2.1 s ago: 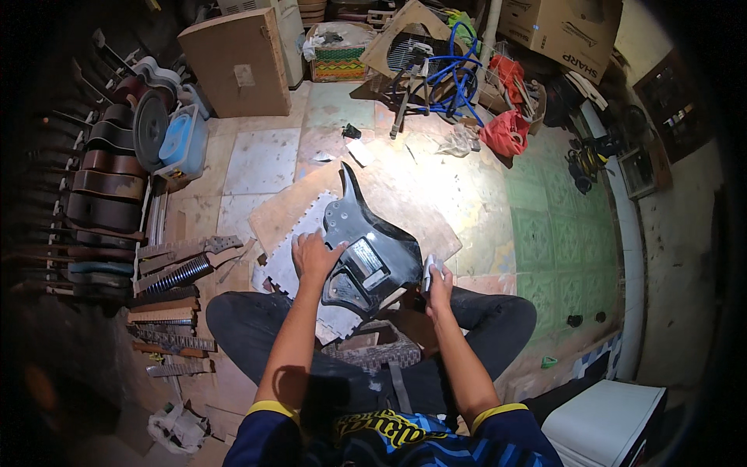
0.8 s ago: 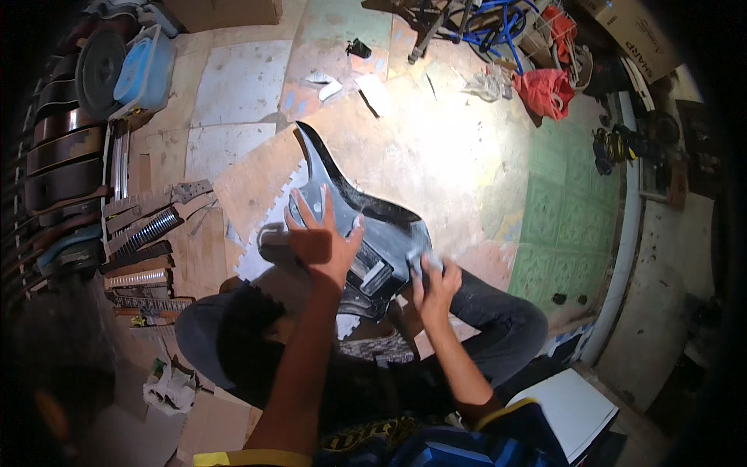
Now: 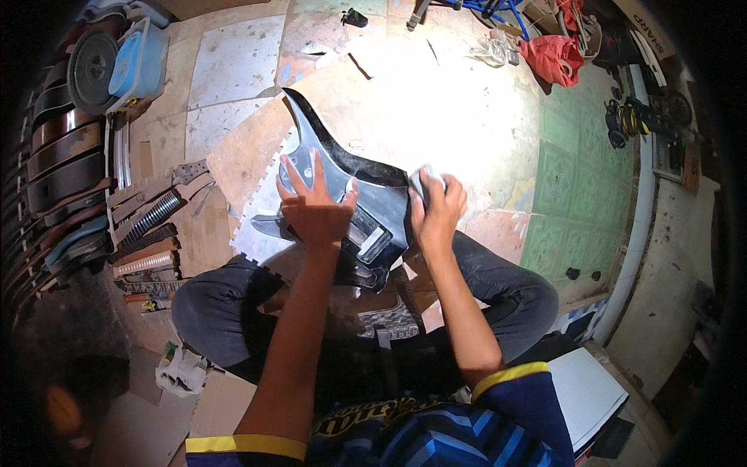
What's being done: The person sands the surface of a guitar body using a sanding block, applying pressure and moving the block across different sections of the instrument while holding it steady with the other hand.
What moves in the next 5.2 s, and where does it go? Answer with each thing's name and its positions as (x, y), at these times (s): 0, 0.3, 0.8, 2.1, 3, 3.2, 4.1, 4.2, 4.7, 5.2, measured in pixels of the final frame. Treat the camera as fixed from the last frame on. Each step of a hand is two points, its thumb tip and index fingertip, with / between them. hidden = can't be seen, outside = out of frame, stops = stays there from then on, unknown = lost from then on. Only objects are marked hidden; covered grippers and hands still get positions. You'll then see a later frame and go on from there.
sanding block wrapped in gray sandpaper: (421, 182) (425, 199) (415, 194) (384, 206) (410, 189) (417, 218) (413, 216) (394, 260) (421, 207) (415, 237)
right hand: (414, 194)/(422, 173) (420, 214)/(430, 194) (414, 205)/(419, 186) (381, 222)/(384, 197) (413, 212)/(419, 191) (410, 231)/(417, 212) (408, 233)/(410, 212) (391, 278)/(387, 260) (420, 225)/(426, 200) (411, 250)/(421, 230)

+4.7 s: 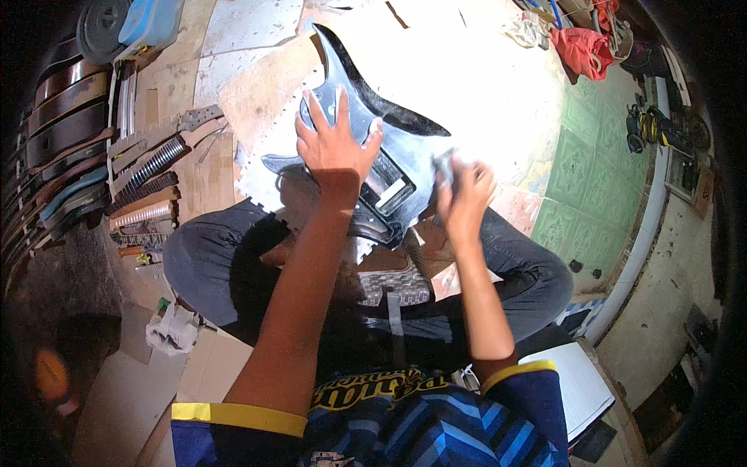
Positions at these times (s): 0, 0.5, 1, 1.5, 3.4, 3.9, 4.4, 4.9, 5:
sanding block wrapped in gray sandpaper: (447, 166) (437, 196) (449, 163) (447, 181) (442, 175) (412, 223) (450, 173) (418, 199) (408, 222)
right hand: (443, 184)/(453, 158) (431, 209)/(444, 189) (443, 176)/(459, 158) (442, 195)/(453, 178) (436, 195)/(445, 173) (414, 233)/(418, 212) (436, 207)/(443, 185) (424, 213)/(428, 190) (409, 235)/(411, 214)

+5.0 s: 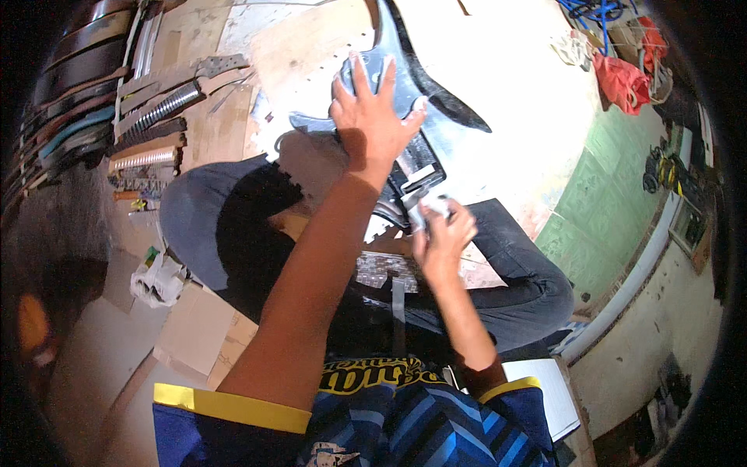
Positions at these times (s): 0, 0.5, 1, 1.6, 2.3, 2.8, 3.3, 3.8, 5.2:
black electric guitar body: (404, 137) (402, 140) (398, 138) (403, 142) (397, 135) (401, 132) (425, 144) (423, 136) (412, 130)
sanding block wrapped in gray sandpaper: (427, 209) (488, 150) (446, 184) (570, 218) (544, 199) (544, 199) (539, 197) (539, 198) (429, 219)
left hand: (419, 107)/(389, 62) (422, 102)/(393, 57) (419, 104)/(390, 60) (453, 132)/(438, 86) (412, 90)/(390, 52) (396, 98)/(381, 53) (442, 212)/(459, 163) (435, 198)/(456, 148) (425, 217)/(421, 200)
right hand: (426, 222)/(432, 201) (473, 179)/(485, 157) (452, 198)/(460, 177) (563, 215)/(583, 205) (538, 202)/(556, 192) (536, 201)/(557, 191) (529, 198)/(551, 188) (529, 199)/(550, 188) (450, 218)/(438, 208)

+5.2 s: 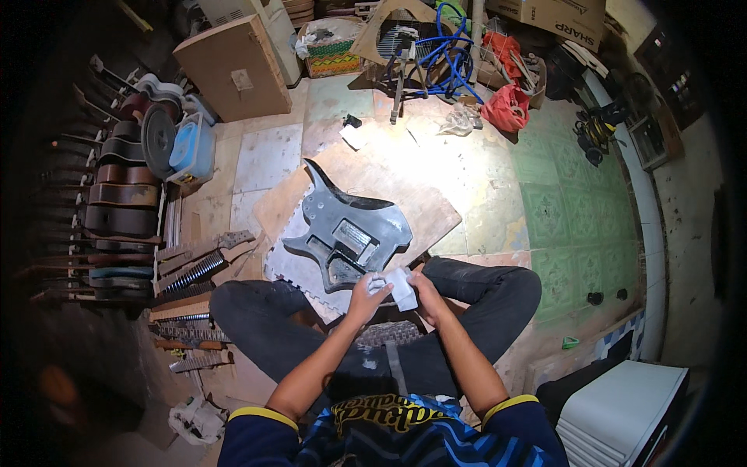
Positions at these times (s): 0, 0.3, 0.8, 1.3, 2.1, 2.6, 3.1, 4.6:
right hand: (408, 277)/(398, 278) (410, 267)/(399, 273) (411, 268)/(397, 277) (418, 263)/(399, 271) (407, 273)/(397, 272) (410, 271)/(397, 272) (412, 271)/(401, 263) (399, 284)/(408, 264)

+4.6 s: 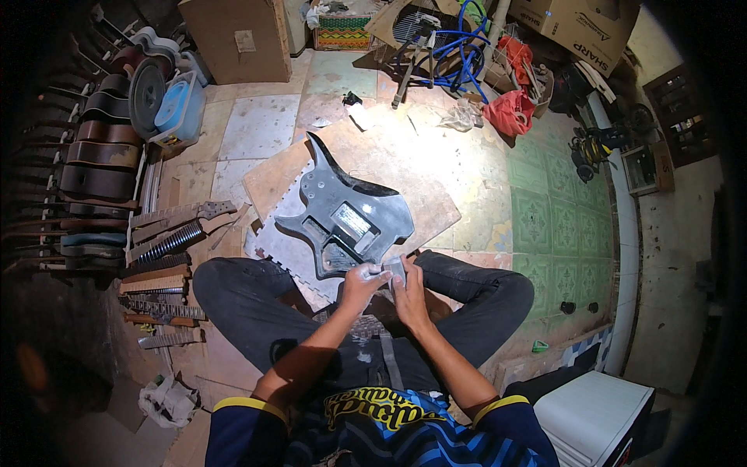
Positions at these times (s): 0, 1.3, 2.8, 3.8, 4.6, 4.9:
sanding block wrapped in gray sandpaper: (392, 271) (421, 243) (421, 238) (402, 244) (391, 248) (389, 247)
left hand: (388, 274)/(385, 273) (360, 218)/(339, 192) (362, 226)/(350, 197) stops
right hand: (394, 277)/(404, 256) (416, 251)/(417, 227) (414, 253)/(418, 229) (400, 257)/(399, 233) (392, 260)/(389, 237) (387, 264)/(384, 240)

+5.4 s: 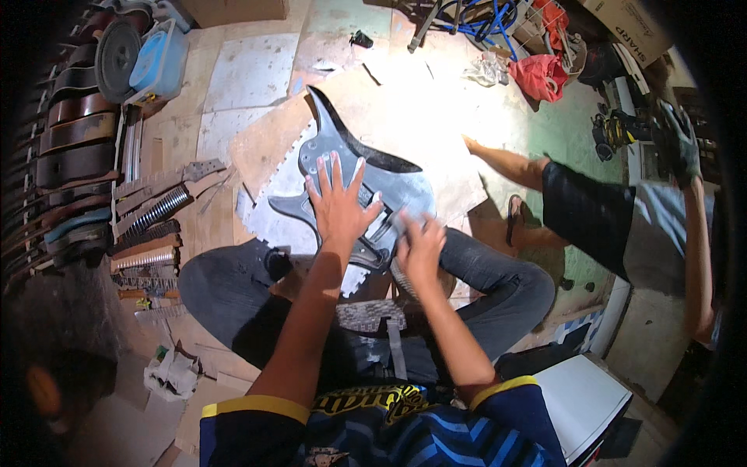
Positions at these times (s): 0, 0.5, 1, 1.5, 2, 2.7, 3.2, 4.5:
sanding block wrapped in gray sandpaper: (404, 222) (395, 254) (423, 212) (398, 243) (426, 205) (404, 232) (407, 229) (424, 209)
right hand: (399, 244)/(395, 221) (397, 259)/(394, 240) (414, 234)/(416, 212) (402, 251)/(400, 229) (416, 229)/(417, 205) (400, 249)/(400, 226) (404, 250)/(402, 227) (413, 235)/(412, 213)

